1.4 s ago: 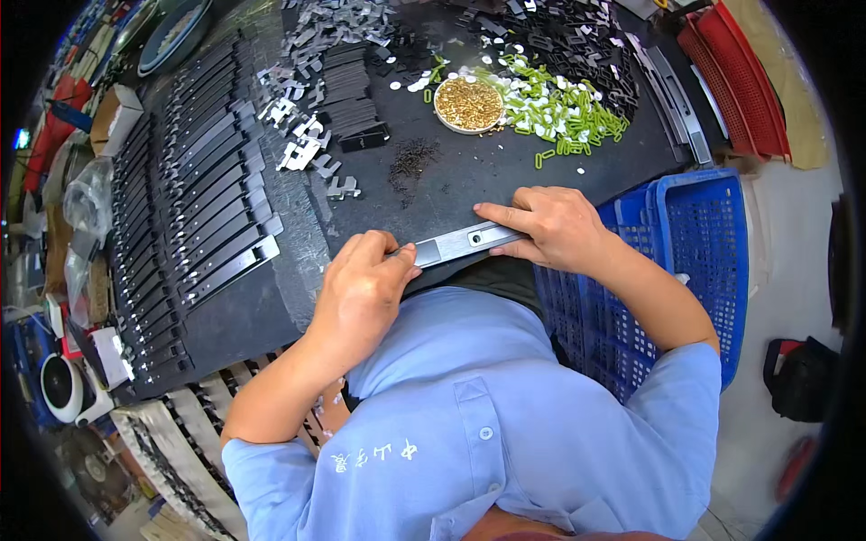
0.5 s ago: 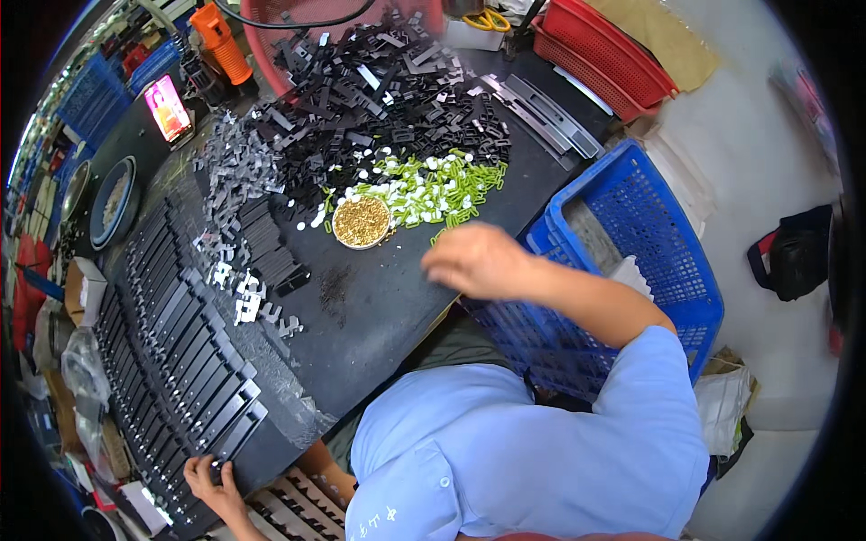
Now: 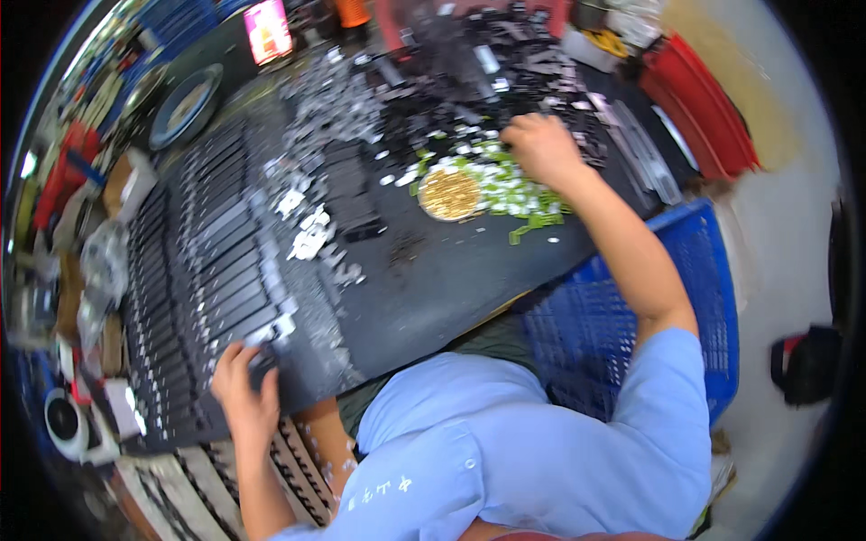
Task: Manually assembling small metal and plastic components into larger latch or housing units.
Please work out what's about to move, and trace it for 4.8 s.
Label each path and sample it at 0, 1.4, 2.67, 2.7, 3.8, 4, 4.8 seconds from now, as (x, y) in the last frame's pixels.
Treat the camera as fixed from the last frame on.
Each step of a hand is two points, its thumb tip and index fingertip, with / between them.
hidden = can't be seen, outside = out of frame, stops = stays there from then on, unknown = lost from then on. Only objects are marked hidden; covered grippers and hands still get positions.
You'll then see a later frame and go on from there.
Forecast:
short metal latch piece: (262, 362) (380, 323) (362, 333) (364, 334) (406, 349) (416, 331) (383, 307)
left hand: (265, 376)/(250, 350) (373, 341)/(374, 301) (364, 344)/(361, 328) (361, 345)/(358, 330) (408, 358)/(403, 341) (415, 340)/(413, 323) (377, 321)/(373, 304)
right hand: (518, 148)/(512, 143) (455, 265)/(448, 261) (460, 306)/(453, 298) (454, 313)/(446, 305) (456, 285)/(447, 275) (451, 286)/(446, 278) (474, 290)/(466, 283)

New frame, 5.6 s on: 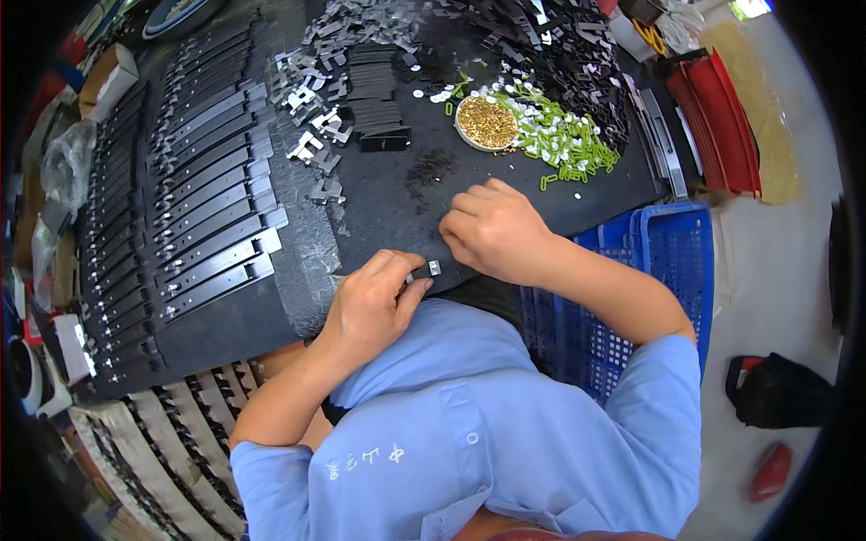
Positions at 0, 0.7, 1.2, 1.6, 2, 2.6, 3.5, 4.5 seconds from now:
short metal latch piece: (424, 272) (436, 262) (431, 264) (429, 261) (428, 261) (430, 272) (439, 261) (460, 197)
left hand: (425, 281)/(420, 262) (437, 274)/(440, 248) (434, 273)/(439, 251) (433, 272)/(436, 249) (433, 273)/(437, 251) (444, 283)/(433, 261) (436, 271)/(439, 251) (449, 193)/(454, 179)
right hand: (458, 239)/(458, 235) (474, 260)/(467, 248) (487, 237)/(481, 228) (452, 269)/(456, 259) (451, 269)/(454, 260) (449, 266)/(446, 255) (466, 207)/(466, 185) (473, 191)/(474, 183)

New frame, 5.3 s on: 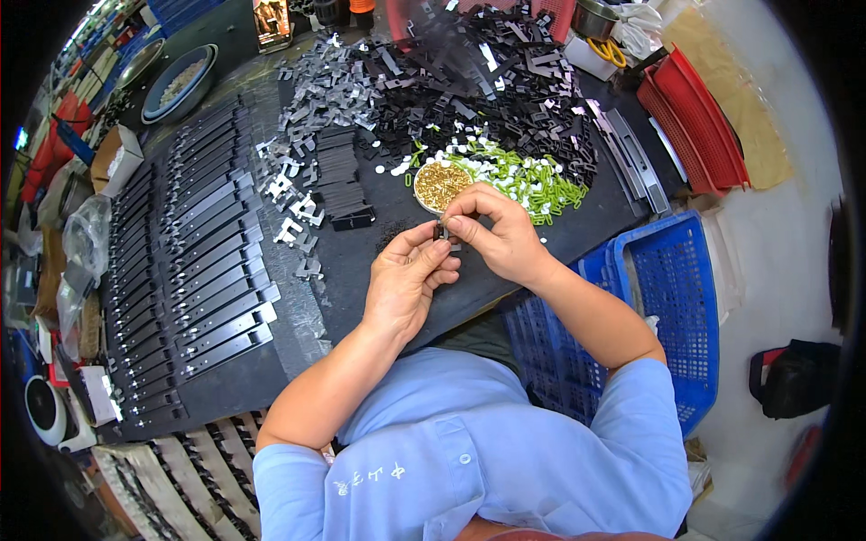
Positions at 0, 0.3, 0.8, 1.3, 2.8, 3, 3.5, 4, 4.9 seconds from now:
short metal latch piece: (444, 234) (449, 228) (457, 208) (439, 292) (406, 296) (407, 295) (418, 303) (416, 303) (436, 309)
flat metal strip with hole: hidden hidden hidden hidden (448, 279) (443, 304) (447, 308) (457, 304) (457, 309)
tiny brass pin: (441, 223) (463, 208) (497, 194) (435, 277) hidden hidden hidden hidden hidden
left hand: (440, 239)/(437, 224) (448, 237)/(449, 222) (450, 221)/(459, 200) (430, 304)/(415, 255) (410, 309)/(409, 283) (407, 307)/(410, 284) (417, 309)/(420, 291) (416, 314)/(418, 293) (430, 321)/(431, 304)
right hand: (450, 223)/(448, 217) (466, 210)/(461, 208) (504, 194)/(494, 191) (442, 279)/(432, 275) (458, 284)/(451, 268) (448, 315)/(434, 285) (448, 322)/(433, 288) (458, 314)/(449, 286) (468, 316)/(458, 294)

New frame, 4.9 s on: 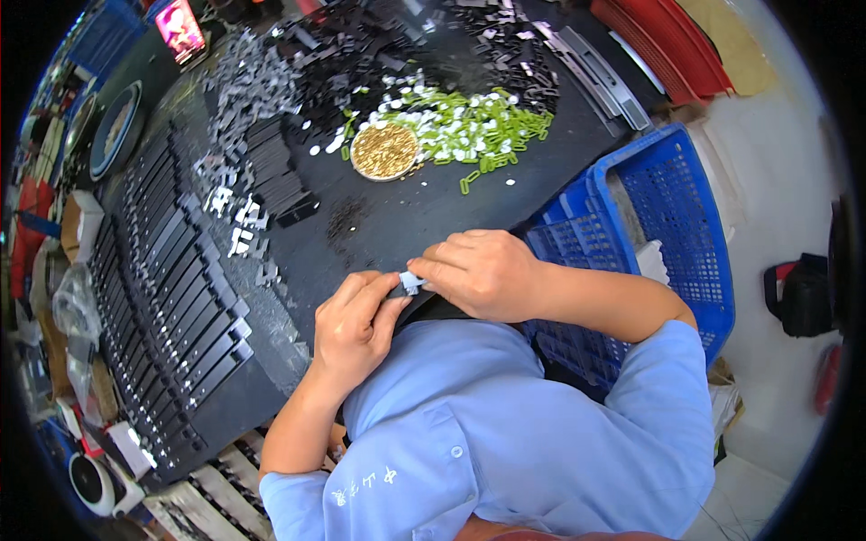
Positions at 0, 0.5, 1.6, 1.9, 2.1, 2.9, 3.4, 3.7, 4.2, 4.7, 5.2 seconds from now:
short metal latch piece: (402, 285) (411, 275) hidden hidden hidden (322, 341) (306, 341) (307, 313) (325, 310) (320, 306) (349, 296)
flat metal strip with hole: (424, 281) (434, 270) (485, 262) (487, 268) (478, 279) (391, 305) (362, 301) (354, 264) (381, 269) (377, 257) (410, 257)
small black plastic cap: hidden hidden hidden (459, 68) (481, 194) (446, 221) (432, 243) (422, 225) (412, 225) (432, 226) (465, 222)
left hand: (400, 300)/(395, 281) (416, 281)/(412, 263) (450, 267)/(449, 247) (454, 268)/(456, 248) (441, 280)/(442, 262) (337, 345)/(331, 327) (323, 342)/(311, 329) (318, 309)/(309, 300) (333, 309)/(323, 293) (331, 305)/(321, 290) (367, 298)/(355, 280)
right hand: (438, 285)/(421, 265) (440, 278)/(437, 255) (456, 80)/(444, 60) (461, 82)/(450, 69) (495, 201)/(496, 192) (464, 222)/(458, 217) (454, 253)/(440, 246) (442, 228)/(433, 225) (431, 233)/(400, 203) (444, 234)/(412, 203) (461, 245)/(429, 194)

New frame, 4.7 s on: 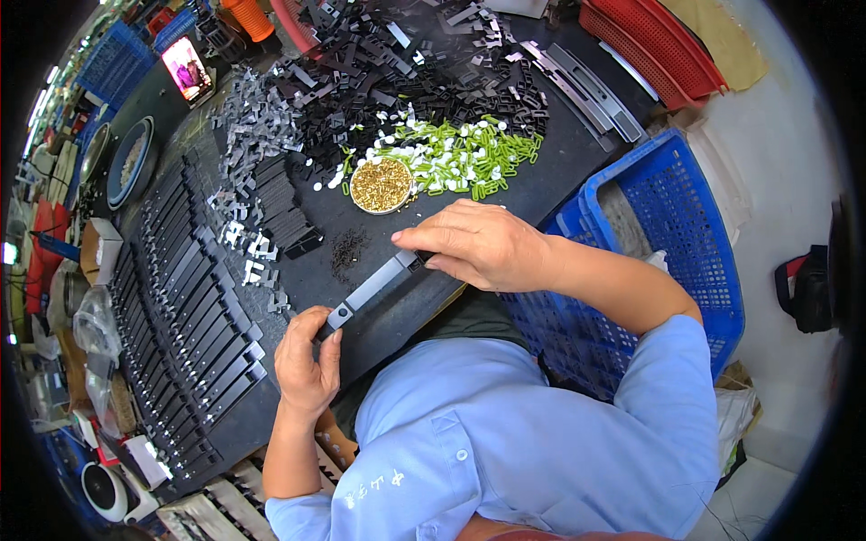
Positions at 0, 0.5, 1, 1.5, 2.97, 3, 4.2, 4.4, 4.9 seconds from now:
short metal latch piece: (325, 330) (352, 321) (236, 349) (228, 368) (276, 359) (278, 356) (264, 371) (263, 375) (267, 378)
flat metal strip with hole: (374, 285) (405, 284) (263, 300) (248, 323) (318, 310) (321, 309) (305, 323) (303, 328) (314, 340)
small black plastic cap: (421, 256) (455, 250) (292, 247) (267, 276) (356, 270) (360, 268) (343, 279) (338, 284) hidden
long slotted metal housing: (597, 91) (597, 91) (597, 91) (597, 91) (539, 82) (538, 94) (397, 243) (388, 250) (384, 277)
left hand: (334, 329)/(325, 316) (368, 323)/(357, 306) (250, 348)/(234, 338) (239, 363)/(221, 353) (288, 357)/(276, 346) (288, 355)/(277, 343) (275, 369)/(263, 358) (275, 372)/(263, 361) (282, 377)/(270, 366)
right hand: (434, 262)/(399, 236) (451, 271)/(418, 226) (228, 150)/(215, 130) (188, 114)/(184, 101) (530, 68)/(521, 59) (518, 76)/(505, 65) (435, 240)/(417, 208) (431, 247)/(407, 224) (428, 267)/(400, 240)

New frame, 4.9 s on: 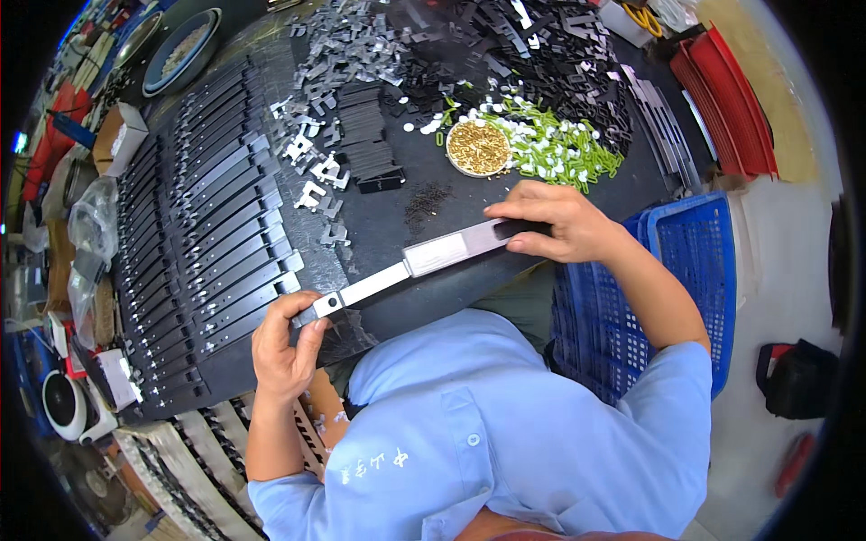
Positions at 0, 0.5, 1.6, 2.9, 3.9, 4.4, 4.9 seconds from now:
short metal latch piece: (304, 316) (330, 316) (331, 313) (325, 317) (320, 316) (298, 309) (316, 320)
flat metal strip with hole: (369, 285) (346, 311) (346, 308) (350, 309) (345, 306) (325, 306) hidden
long slotted metal housing: (474, 241) (427, 286) (440, 281) (429, 282) (430, 280) (424, 291) (426, 301)
left hand: (322, 318)/(312, 304) (338, 322)/(334, 306) (340, 314)/(335, 302) (337, 323)/(332, 307) (333, 322)/(326, 304) (308, 321)/(305, 298) (332, 328)/(331, 303)
right hand: (512, 243)/(494, 210) (507, 252)/(502, 227) (529, 168)/(532, 165) (467, 277)/(457, 274) (496, 273)/(462, 250) (488, 308)/(453, 295) (492, 314)/(467, 288)

